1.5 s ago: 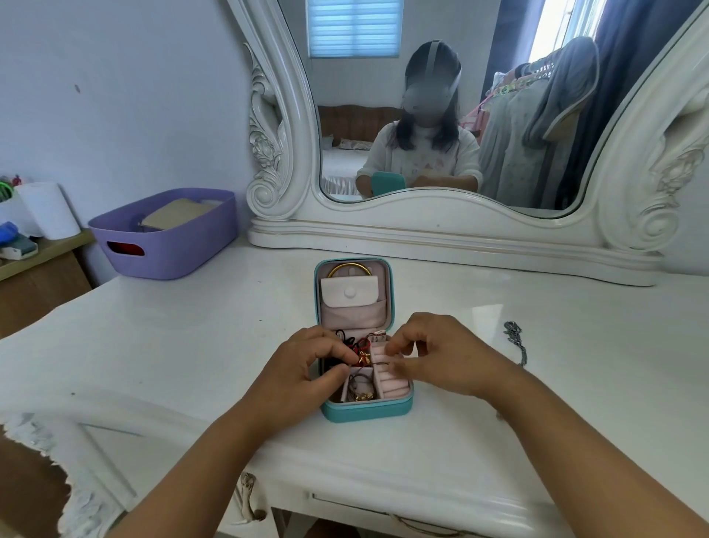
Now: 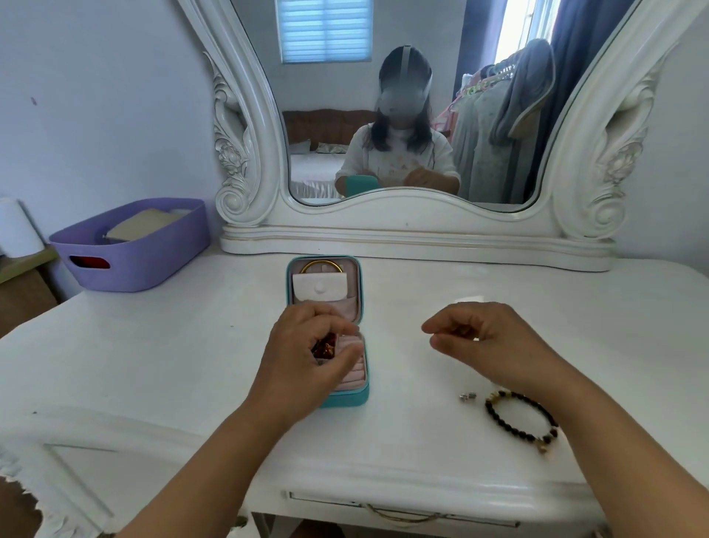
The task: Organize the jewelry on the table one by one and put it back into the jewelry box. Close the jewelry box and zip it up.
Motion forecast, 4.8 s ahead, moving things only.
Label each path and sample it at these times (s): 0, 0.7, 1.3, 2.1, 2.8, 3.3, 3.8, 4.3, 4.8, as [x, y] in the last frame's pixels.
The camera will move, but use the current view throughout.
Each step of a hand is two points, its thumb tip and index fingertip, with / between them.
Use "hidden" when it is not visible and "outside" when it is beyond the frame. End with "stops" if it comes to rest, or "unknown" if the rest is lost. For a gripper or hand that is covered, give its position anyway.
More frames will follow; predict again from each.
black beaded bracelet: [521, 418] [521, 418] [585, 408] outside outside outside hidden hidden hidden
silver chain necklace: [483, 338] [483, 338] [488, 333] [575, 365] [678, 389] [650, 358] stops
left hand: [364, 345]/[362, 330] [475, 386]/[486, 378] [547, 379]/[558, 381] outside [687, 345]/[687, 352] [625, 314]/[629, 322] [366, 296]/[371, 291] [295, 273]/[296, 255] [298, 339]/[297, 325]
right hand: [431, 338]/[423, 335] [509, 391]/[484, 352] [590, 383]/[576, 382] outside outside outside [405, 307]/[402, 298] [336, 276]/[354, 245] [344, 358]/[346, 323]

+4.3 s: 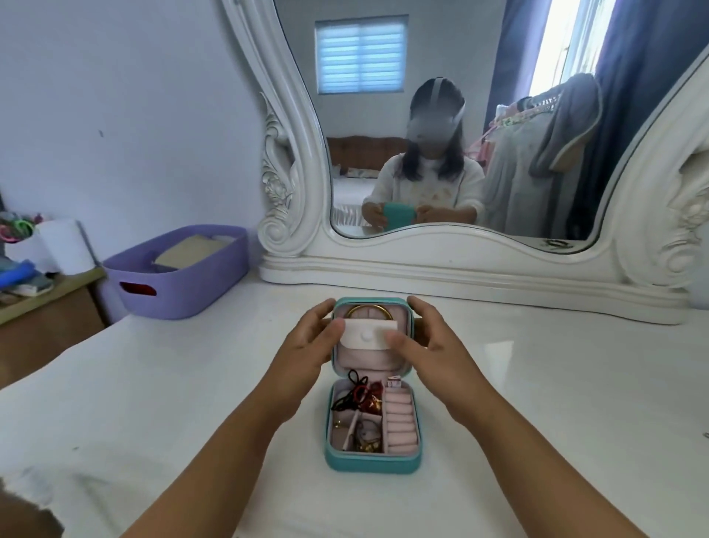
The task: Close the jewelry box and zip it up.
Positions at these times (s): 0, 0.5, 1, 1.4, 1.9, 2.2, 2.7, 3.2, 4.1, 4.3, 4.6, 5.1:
teal jewelry box: [373, 394] [372, 413] [383, 424] [403, 445] [405, 449] [385, 418] [403, 400] [444, 368] [451, 366] [450, 381] [443, 418] [444, 407]
left hand: [342, 318]/[342, 297] [347, 397]/[343, 378] [377, 489]/[384, 381] [384, 512]/[409, 393] [390, 506]/[413, 397] [382, 476]/[384, 379] [414, 461]/[395, 364] [436, 408]/[404, 375] [417, 387]/[425, 391] [385, 370]/[400, 376] [389, 376]/[400, 373] [463, 468]/[435, 350]
right hand: [386, 324]/[403, 289] [397, 423]/[398, 380] [442, 392]/[415, 368] [465, 413]/[441, 406] [462, 423]/[456, 428] [454, 427]/[458, 441] [458, 378]/[457, 382] [465, 365]/[472, 342] [475, 368]/[484, 348] [477, 381]/[467, 347] [484, 410]/[439, 361] [464, 403]/[458, 363]

